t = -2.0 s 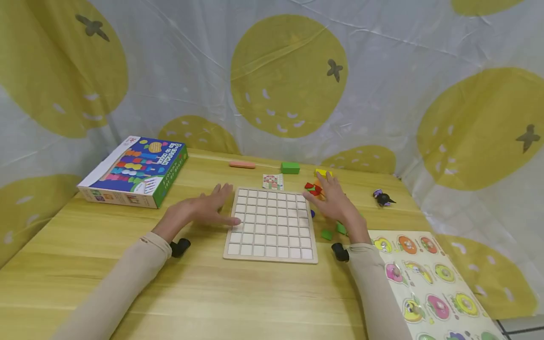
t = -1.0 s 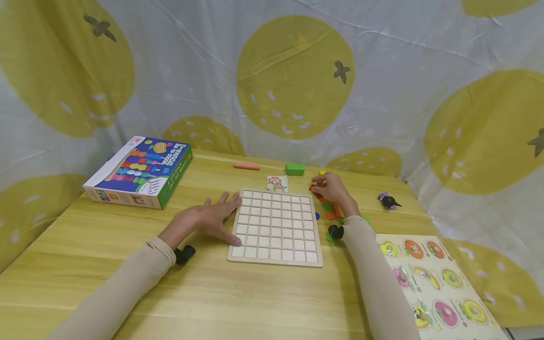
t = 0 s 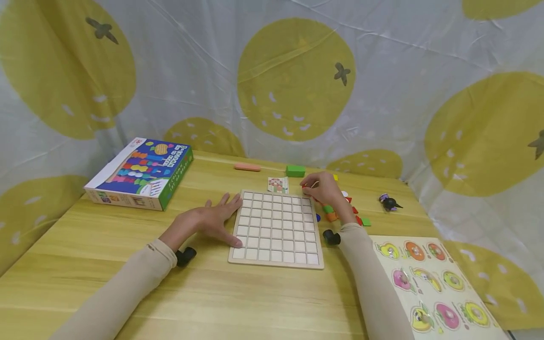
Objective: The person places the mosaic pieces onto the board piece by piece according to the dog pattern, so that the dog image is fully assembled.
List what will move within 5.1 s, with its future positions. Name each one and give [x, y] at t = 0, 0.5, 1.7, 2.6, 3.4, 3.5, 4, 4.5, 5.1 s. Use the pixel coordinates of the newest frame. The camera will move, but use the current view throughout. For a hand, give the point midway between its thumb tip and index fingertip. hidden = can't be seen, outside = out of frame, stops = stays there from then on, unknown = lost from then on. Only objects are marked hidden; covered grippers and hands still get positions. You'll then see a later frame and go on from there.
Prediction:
red quarter-circle tile: [304, 186] [280, 198] [257, 197] stops
orange square tile: hidden hidden [330, 197] hidden [326, 201] [325, 200] [319, 200] [319, 200] [319, 191]
right hand: [297, 189] [275, 195] [254, 193] [283, 190] [319, 204] [319, 204] [316, 204] [314, 203] [312, 197]

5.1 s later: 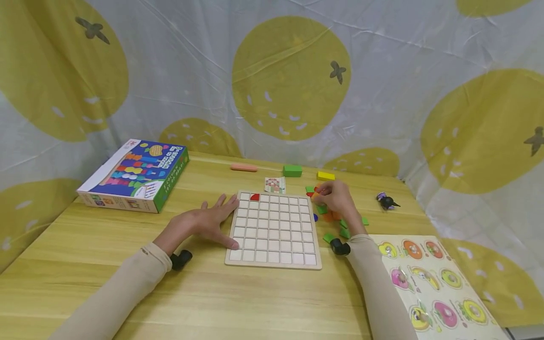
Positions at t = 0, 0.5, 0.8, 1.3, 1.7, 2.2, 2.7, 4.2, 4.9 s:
orange square tile: [316, 191] [282, 196] [270, 197] [264, 197] stops
red quarter-circle tile: [311, 195] [311, 195] [311, 195] [311, 195] [311, 195] [311, 195] [311, 195] [313, 194] [298, 191]
right hand: [309, 196] [276, 193] [264, 194] [260, 195] [259, 195] [261, 192] [292, 185] [309, 198] [295, 192]

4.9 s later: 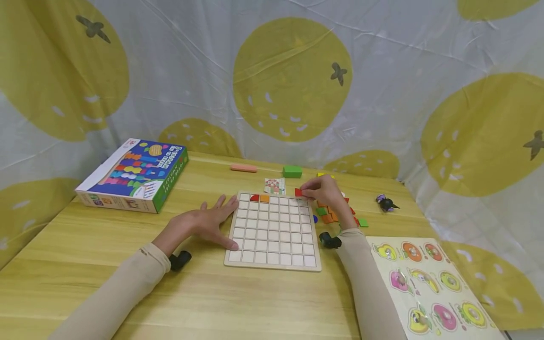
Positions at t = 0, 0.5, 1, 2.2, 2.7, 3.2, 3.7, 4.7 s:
red quarter-circle tile: [298, 193] [280, 199] [276, 200] stops
red quarter-circle tile: hidden hidden hidden hidden hidden [331, 204] [330, 200] [306, 196]
right hand: [295, 193] [277, 197] [273, 199] [307, 193] [322, 199] [324, 205] [325, 203] [298, 203]

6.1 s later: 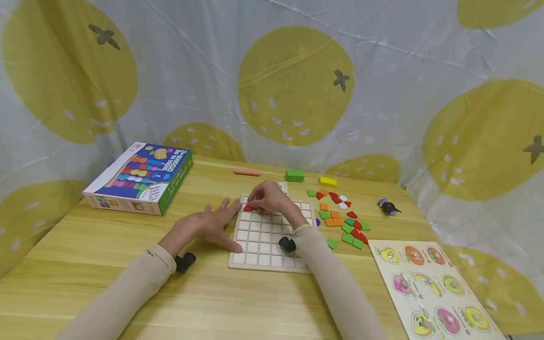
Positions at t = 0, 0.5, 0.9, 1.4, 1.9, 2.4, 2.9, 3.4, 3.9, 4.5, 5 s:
round white eye tile: [343, 205] [343, 205] [343, 205] [343, 205] [343, 205] hidden hidden hidden [344, 205] [341, 206] [325, 198]
right hand: [243, 205] [240, 208] [240, 209] [240, 208] [275, 195] [308, 197] [324, 197] [337, 200] [338, 205] [336, 210] [318, 203]

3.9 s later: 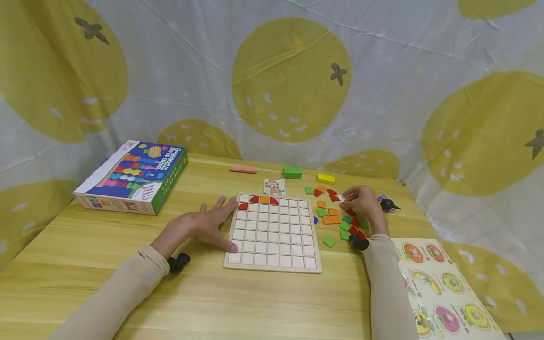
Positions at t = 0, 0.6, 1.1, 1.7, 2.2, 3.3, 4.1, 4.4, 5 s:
round white eye tile: [342, 203] [339, 204] [323, 196] [278, 202] [254, 206] stops
right hand: [336, 202] [334, 208] [315, 201] [272, 202] [249, 205] [248, 208] [325, 190] [334, 194] [335, 203]

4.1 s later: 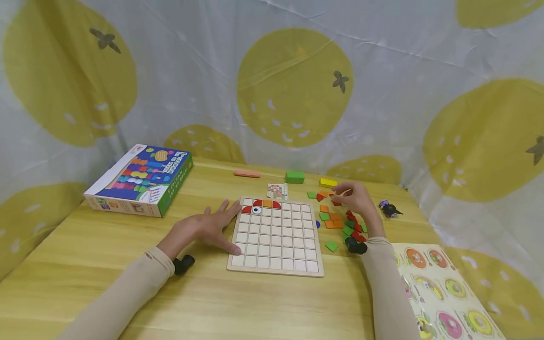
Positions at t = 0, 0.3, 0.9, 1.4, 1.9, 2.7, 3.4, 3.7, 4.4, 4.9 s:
red triangle tile: [350, 215] [350, 215] [350, 215] [350, 215] [350, 218] [347, 220] [285, 210] [269, 211] stops
right hand: [327, 194] [337, 198] [337, 207] [343, 213] [343, 214] [341, 215] [280, 208] [264, 208] [260, 210] [268, 203]

